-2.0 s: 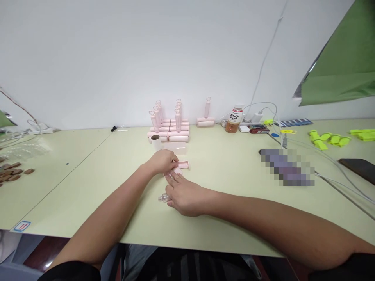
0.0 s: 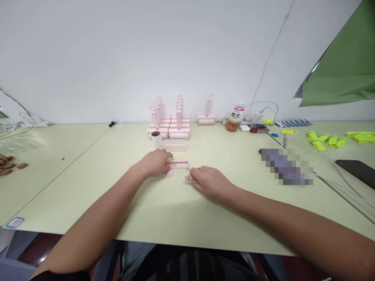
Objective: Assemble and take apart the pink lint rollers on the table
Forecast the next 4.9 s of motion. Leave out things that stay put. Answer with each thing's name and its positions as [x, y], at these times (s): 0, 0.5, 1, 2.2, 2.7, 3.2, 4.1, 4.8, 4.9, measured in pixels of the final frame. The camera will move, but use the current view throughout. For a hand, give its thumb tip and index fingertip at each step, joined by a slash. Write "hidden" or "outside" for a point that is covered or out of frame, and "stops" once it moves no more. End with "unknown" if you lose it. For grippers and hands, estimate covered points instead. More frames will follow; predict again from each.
pink roller frame: [178, 165] [178, 164] [178, 165] [177, 164] [176, 162] [177, 162] [174, 157] stops
clear handle tube: [190, 179] [193, 152] [189, 156] [188, 163] [188, 163] [185, 164] [186, 158] stops
pink round end cap: [187, 167] [186, 163] [184, 169] [180, 168] [180, 168] [179, 166] [179, 159] stops
pink round end cap: [169, 173] [171, 172] hidden hidden [171, 169] [170, 166] [168, 160] stops
left hand: [170, 166]/[172, 161] [169, 173]/[169, 179] [176, 172]/[177, 167] [170, 176]/[172, 166] [175, 170]/[172, 162] [179, 171]/[175, 162] [160, 143]/[158, 134] [165, 151]/[163, 144] [168, 162]/[166, 154]
right hand: [194, 181]/[194, 181] [191, 159]/[196, 161] [189, 166]/[191, 166] [187, 168]/[187, 169] [185, 168]/[187, 167] [183, 168]/[185, 165] [185, 162]/[184, 158] stops

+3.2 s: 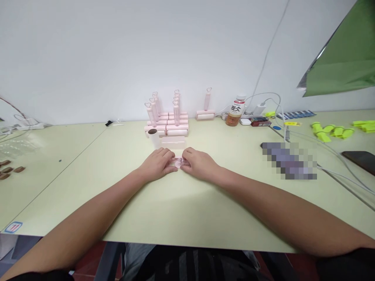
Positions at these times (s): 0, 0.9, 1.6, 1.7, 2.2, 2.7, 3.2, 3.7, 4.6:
clear handle tube: [184, 162] [185, 156] [186, 157] [186, 156] [186, 155] [171, 148] [145, 143] hidden hidden
pink loop handle cap: hidden hidden hidden hidden hidden [190, 152] [179, 171] [173, 138] [167, 134]
left hand: [178, 169]/[173, 160] [158, 141]/[156, 132] [163, 149]/[161, 142] [167, 160]/[164, 152] [174, 156]/[169, 150] [165, 143]/[162, 145] [138, 128]/[146, 147] [162, 147]/[155, 149] [156, 151]/[150, 155]
right hand: [183, 165]/[184, 163] [184, 159]/[183, 155] [185, 159]/[182, 156] [186, 159]/[183, 156] [187, 157]/[184, 155] [181, 157]/[186, 158] [173, 176]/[172, 172] [172, 138]/[178, 146] [169, 135]/[171, 132]

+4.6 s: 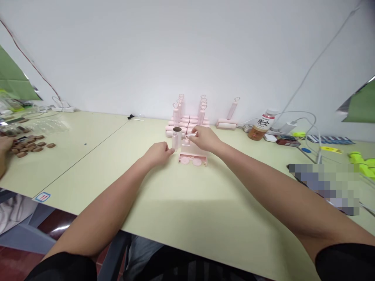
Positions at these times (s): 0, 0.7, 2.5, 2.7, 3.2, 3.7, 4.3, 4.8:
pink roller frame: [227, 122] [227, 122] [225, 120] [235, 117] [268, 161] [284, 147] [250, 166] [257, 195]
white adhesive roll: [227, 126] [227, 126] [223, 125] [229, 122] [256, 165] [273, 153] [242, 171] [244, 192]
clear roller cover: hidden hidden hidden [226, 125] [240, 170] [221, 150] [226, 151] [232, 153]
clear handle tube: [232, 111] [232, 111] [236, 108] [256, 106] [311, 152] [333, 152] [290, 169] hidden
pink loop handle cap: [237, 100] [237, 100] [242, 100] [273, 98] [361, 143] outside [332, 168] hidden
left hand: [175, 151]/[168, 153] [184, 160]/[179, 161] [198, 176]/[186, 176] [199, 168]/[188, 172] [258, 173]/[246, 156] [226, 152]/[226, 140] [248, 172]/[237, 160] [243, 205]/[244, 190]
right hand: [190, 137]/[192, 135] [200, 163]/[202, 160] [224, 125]/[226, 114] [237, 122]/[239, 111] [261, 167]/[257, 149] [276, 154]/[278, 142] [244, 189]/[246, 152] [246, 203]/[241, 188]

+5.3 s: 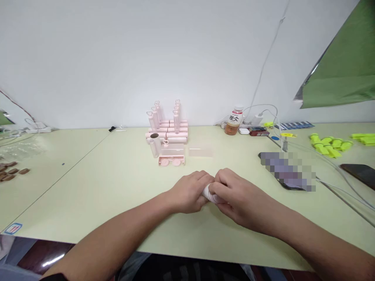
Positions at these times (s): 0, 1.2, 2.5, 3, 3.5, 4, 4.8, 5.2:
pink roller frame: hidden [207, 181] [219, 196] stops
white adhesive roll: [209, 193] [191, 169] [200, 188] [200, 180] [194, 167] [188, 161] [161, 148] [174, 153]
pink round end cap: hidden [195, 161] [215, 188] [219, 176] [208, 197] [213, 193] [195, 168] [193, 167]
left hand: [208, 197]/[211, 190] [203, 180]/[195, 166] [204, 201]/[209, 186] [205, 190]/[205, 177] [189, 158]/[200, 165] [185, 154]/[189, 154] [158, 141]/[162, 144] [177, 149]/[175, 148]
right hand: [221, 196]/[219, 202] [214, 197]/[216, 205] [215, 191]/[207, 182] [221, 178]/[212, 171] [203, 184]/[199, 187] [206, 179]/[202, 179] [200, 160]/[200, 165] [205, 172]/[196, 172]

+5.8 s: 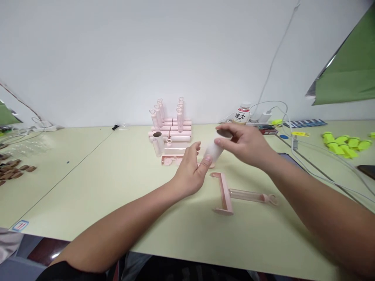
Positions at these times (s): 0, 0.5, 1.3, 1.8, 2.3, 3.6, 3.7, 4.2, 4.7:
pink roller frame: [224, 194] [224, 194] [224, 194] [226, 195] [219, 175] [203, 144] [209, 146] [213, 158] [212, 159]
white adhesive roll: [216, 148] [226, 144] stops
clear handle tube: [246, 195] [246, 195] [246, 195] [236, 193] [227, 177] [205, 183] [203, 183] [201, 183] [200, 187]
left hand: [213, 159]/[207, 146] [227, 172]/[216, 160] [229, 171]/[214, 180] [233, 167]/[216, 178] [220, 165]/[219, 174] [202, 150]/[200, 154] [203, 149]/[199, 155] [203, 158]/[203, 158] [201, 161]/[202, 159]
right hand: [216, 140]/[215, 132] [223, 139]/[225, 135] [229, 140]/[229, 136] [243, 199]/[244, 196] [225, 184]/[232, 180] [204, 183]/[197, 166] [201, 181]/[197, 167] [201, 183]/[197, 169] [200, 186]/[200, 177]

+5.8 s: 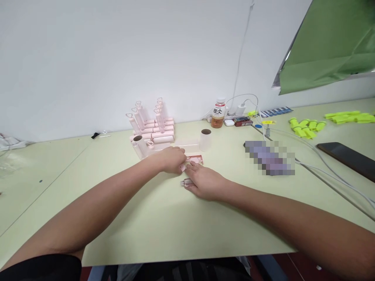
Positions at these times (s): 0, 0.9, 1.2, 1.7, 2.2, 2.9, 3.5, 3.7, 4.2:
clear handle tube: [186, 183] [187, 183] [188, 182] [189, 180] [189, 181] [194, 177] [183, 166] [170, 160] [180, 184]
pink loop handle cap: hidden hidden hidden hidden hidden hidden [199, 173] [199, 180] [180, 134]
left hand: [181, 170]/[179, 168] [182, 165]/[179, 166] [180, 164]/[177, 168] [175, 165]/[178, 166] [184, 159]/[182, 160] [198, 180]/[194, 174] [181, 157]/[184, 166] [165, 151]/[167, 164] [186, 177]/[180, 184]
right hand: [186, 186]/[184, 172] [186, 186]/[185, 172] [187, 184]/[186, 175] [189, 183]/[188, 176] [189, 182]/[188, 175] [194, 182]/[192, 179] [192, 174]/[203, 185] [197, 178]/[208, 187] [184, 137]/[186, 137]

